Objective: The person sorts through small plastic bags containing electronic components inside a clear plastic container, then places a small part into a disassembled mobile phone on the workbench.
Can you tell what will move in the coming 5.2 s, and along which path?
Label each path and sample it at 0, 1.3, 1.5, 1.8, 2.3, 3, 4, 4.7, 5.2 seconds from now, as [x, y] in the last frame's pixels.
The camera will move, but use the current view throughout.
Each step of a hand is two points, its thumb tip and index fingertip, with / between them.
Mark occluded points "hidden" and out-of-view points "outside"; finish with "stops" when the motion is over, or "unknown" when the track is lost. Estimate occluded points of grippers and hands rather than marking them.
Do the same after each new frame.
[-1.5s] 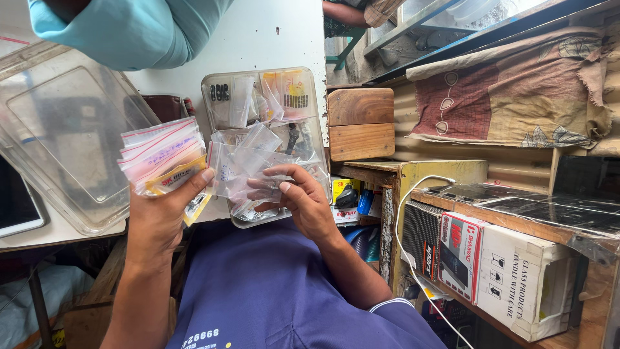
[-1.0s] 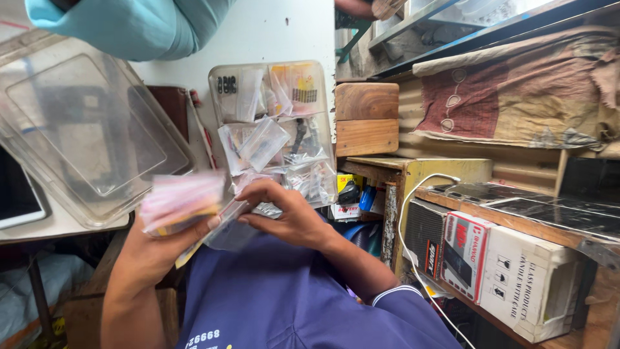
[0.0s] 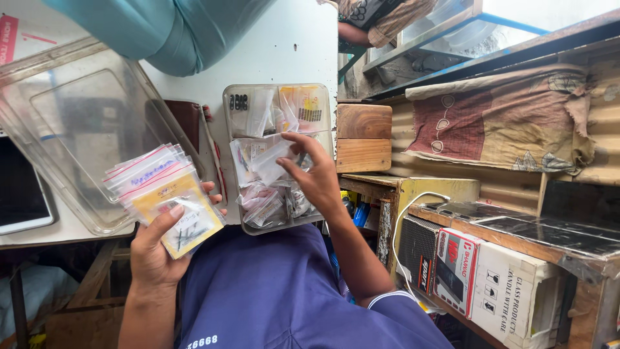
stack of small zip bags with pink seals: [163, 194] [173, 191] [183, 189] [197, 196] [151, 201] [178, 191] [172, 201] [179, 199] [168, 207]
clear zip bag with small dark parts: [189, 226] [198, 227] [208, 224] hidden hidden hidden hidden hidden hidden
clear zip bag with a thin part: [272, 160] [350, 175] [322, 191] [248, 216] [189, 229] hidden hidden hidden hidden
clear zip bag with orange and white label: [248, 159] [248, 159] [248, 159] [248, 159] [252, 164] [204, 213] [196, 238] hidden hidden
zip bag with yellow metvi print: hidden hidden hidden hidden hidden [262, 162] [260, 163] [199, 227] [191, 237]
left hand: [178, 210]/[188, 173] [188, 208]/[203, 175] [199, 205]/[205, 176] [210, 232]/[217, 186] [154, 205]/[174, 178] [176, 197]/[198, 175] [171, 206]/[196, 176] [143, 205]/[203, 179] [159, 211]/[195, 183]
right hand: [277, 166]/[284, 137] [333, 152]/[330, 160] [305, 157]/[296, 163] [247, 181]/[244, 179] [250, 165]/[260, 159] [225, 238]/[230, 233] [263, 163]/[263, 150] [269, 177]/[267, 165] [261, 161]/[263, 152]

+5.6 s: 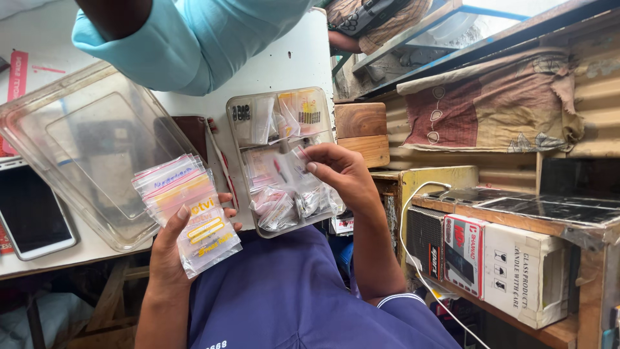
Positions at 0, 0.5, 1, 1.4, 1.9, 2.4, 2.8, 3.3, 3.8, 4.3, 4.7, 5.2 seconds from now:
stack of small zip bags with pink seals: [182, 206] [193, 201] [203, 197] [235, 203] [240, 206] [229, 224] [220, 243] [223, 247] [172, 210] [207, 195] [202, 201] [201, 209]
zip bag with yellow metvi print: [206, 234] [218, 227] [228, 224] [254, 233] [259, 237] hidden hidden hidden hidden hidden hidden hidden
clear zip bag with red and black part: [293, 171] [293, 201] [305, 208] [314, 212] [307, 210] [243, 257] [235, 276] [236, 280] [209, 242] hidden hidden hidden
small clear zip bag of components: hidden hidden hidden hidden hidden [262, 164] [262, 164] [253, 160] [260, 159] [244, 214] [230, 227] [226, 239]
left hand: [182, 208]/[207, 184] [198, 207]/[217, 179] [212, 208]/[229, 178] [246, 219]/[261, 188] [249, 219]/[268, 193] [194, 235]/[239, 215] [228, 253]/[248, 232] [234, 263]/[253, 240] [197, 218]/[203, 196] [219, 200]/[228, 181] [197, 199]/[225, 180] [210, 213]/[226, 189]
right hand: [309, 168]/[303, 156] [311, 175]/[303, 168] [312, 176]/[303, 169] [318, 172]/[306, 166] [312, 172]/[299, 163] [253, 231]/[238, 218] [274, 166]/[268, 154] [263, 172]/[260, 162] [266, 165]/[265, 157] [235, 220]/[239, 201] [277, 192]/[272, 180] [267, 176]/[254, 150]

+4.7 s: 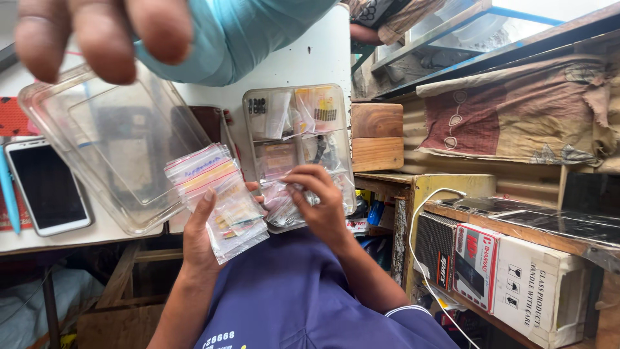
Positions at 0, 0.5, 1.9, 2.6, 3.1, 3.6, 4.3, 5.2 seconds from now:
stack of small zip bags with pink seals: [213, 194] [211, 202] [197, 208] [204, 204] [208, 203] [215, 201] [219, 199] [188, 205]
small clear zip bag of components: [238, 223] [234, 234] [224, 239] [231, 238] [236, 238] [241, 235] [244, 231] hidden
pinkish zip bag with yellow metvi print: [275, 158] [268, 163] [296, 152] [320, 158] [312, 160] [311, 172] [302, 187] [225, 215]
crumpled clear zip bag: hidden hidden [275, 171] [284, 160] [284, 160] [284, 160] hidden [285, 163]
left hand: [208, 192]/[237, 175] [220, 207]/[238, 184] [209, 210]/[222, 186] [215, 207]/[229, 183] [219, 208]/[232, 184] [223, 207]/[236, 182] [224, 203]/[238, 179] [205, 209]/[201, 186]
right hand: [288, 190]/[284, 178] [280, 173]/[268, 146] [304, 154]/[296, 148] [348, 139]/[306, 130] [324, 183]/[309, 136] [328, 172]/[298, 163] [314, 189]/[290, 187] [298, 166]/[307, 139]

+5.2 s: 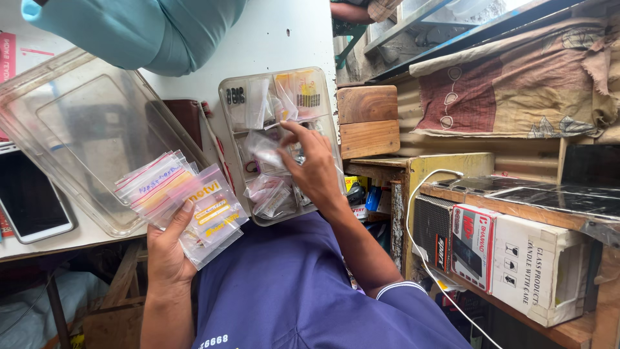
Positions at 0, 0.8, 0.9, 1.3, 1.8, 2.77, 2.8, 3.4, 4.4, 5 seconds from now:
stack of small zip bags with pink seals: [170, 201] [166, 194] [167, 193] [161, 197] [171, 193] [169, 191] [162, 192] [147, 198] [160, 199] [188, 197]
pinkish zip bag with yellow metvi print: [210, 208] [209, 207] [209, 207] [204, 207] [211, 205] [209, 206] [202, 205] [190, 207] [198, 208] [220, 206]
crumpled clear zip bag: [266, 150] [266, 161] [248, 159] [244, 163] [303, 165] [298, 155] [301, 153] [314, 136] [299, 138] [299, 138]
clear zip bag with thin black strip: hidden hidden hidden hidden [272, 168] [264, 161] [265, 156] [259, 152] [266, 159] [233, 187]
left hand: [187, 203]/[182, 181] [181, 202]/[176, 176] [182, 202]/[177, 177] [178, 203]/[171, 177] [184, 202]/[181, 176] [182, 200]/[179, 170] [176, 200]/[171, 170] [160, 204]/[157, 174] [169, 205]/[165, 175] [195, 199]/[197, 175]
right hand: [282, 153]/[288, 124] [269, 163]/[270, 150] [249, 159]/[253, 153] [246, 166]/[254, 149] [299, 162]/[296, 150] [293, 161]/[285, 144] [296, 159]/[289, 140] [308, 136]/[309, 123] [287, 152]/[282, 139] [260, 180]/[243, 171]

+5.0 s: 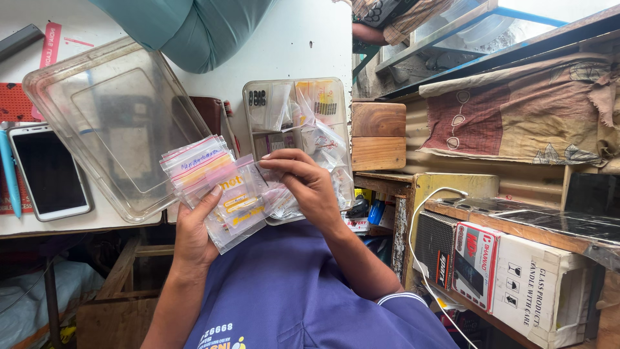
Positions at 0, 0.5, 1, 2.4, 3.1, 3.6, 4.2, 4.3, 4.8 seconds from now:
stack of small zip bags with pink seals: [208, 186] [204, 183] [183, 189] [179, 190] [213, 187] [216, 184] [221, 193] [232, 208] [252, 218]
pinkish zip bag with yellow metvi print: [237, 198] [236, 201] [215, 213] [209, 217] [233, 215] hidden hidden hidden hidden
clear zip bag with thin black strip: [254, 179] [241, 181] [220, 211] [217, 225] hidden hidden hidden hidden hidden
small clear zip bag with tiny part: hidden hidden hidden [296, 165] [251, 196] [246, 213] [241, 233] [247, 257] [266, 265]
left hand: [216, 189]/[219, 167] [215, 186]/[215, 165] [193, 189]/[200, 168] [190, 192]/[203, 169] [217, 192]/[227, 170] [224, 193]/[231, 172] [222, 204]/[227, 186] [232, 223]/[234, 207] [242, 239]/[229, 205]
right hand: [279, 176]/[265, 166] [262, 193]/[258, 164] [240, 213]/[228, 192] [313, 156]/[309, 157] [269, 191]/[271, 170] [263, 208]/[260, 195] [252, 207]/[259, 167] [253, 225]/[250, 184] [272, 239]/[268, 204]

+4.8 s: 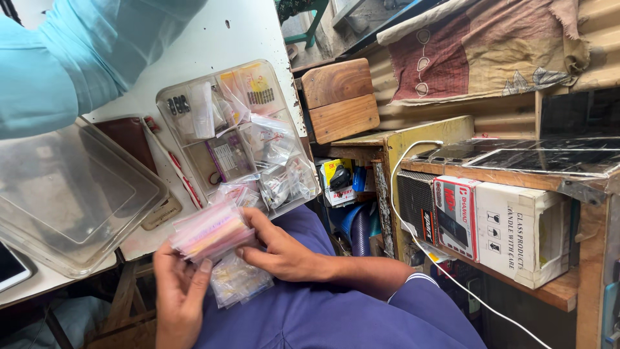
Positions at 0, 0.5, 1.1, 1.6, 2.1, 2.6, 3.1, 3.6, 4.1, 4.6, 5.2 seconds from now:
stack of small zip bags with pink seals: [213, 238] [212, 246] [226, 183] [226, 171] [219, 167] [221, 161] [228, 156] [229, 145] [232, 147] [219, 158] [220, 156]
crumpled clear zip bag: [272, 134] [272, 134] [272, 134] [272, 134] [272, 134] [277, 141] [344, 129] [348, 129] [342, 126] [292, 134] [266, 139]
left hand: [206, 263]/[185, 230] [223, 263]/[191, 224] [217, 174]/[216, 165] [227, 189]/[218, 164] [214, 182]/[218, 165] [215, 177]/[222, 155] [231, 163]/[231, 151] [273, 172]/[272, 162] [262, 154]/[259, 147] [271, 169]/[271, 160] [227, 179]/[224, 159]
right hand: [239, 255]/[228, 217] [244, 252]/[229, 212] [260, 204]/[232, 170] [253, 167]/[232, 151] [251, 188]/[231, 175] [284, 142]/[290, 135] [352, 132]/[361, 119] [356, 130]/[361, 120] [350, 126]/[354, 116] [319, 135]/[316, 123] [293, 160]/[277, 146]

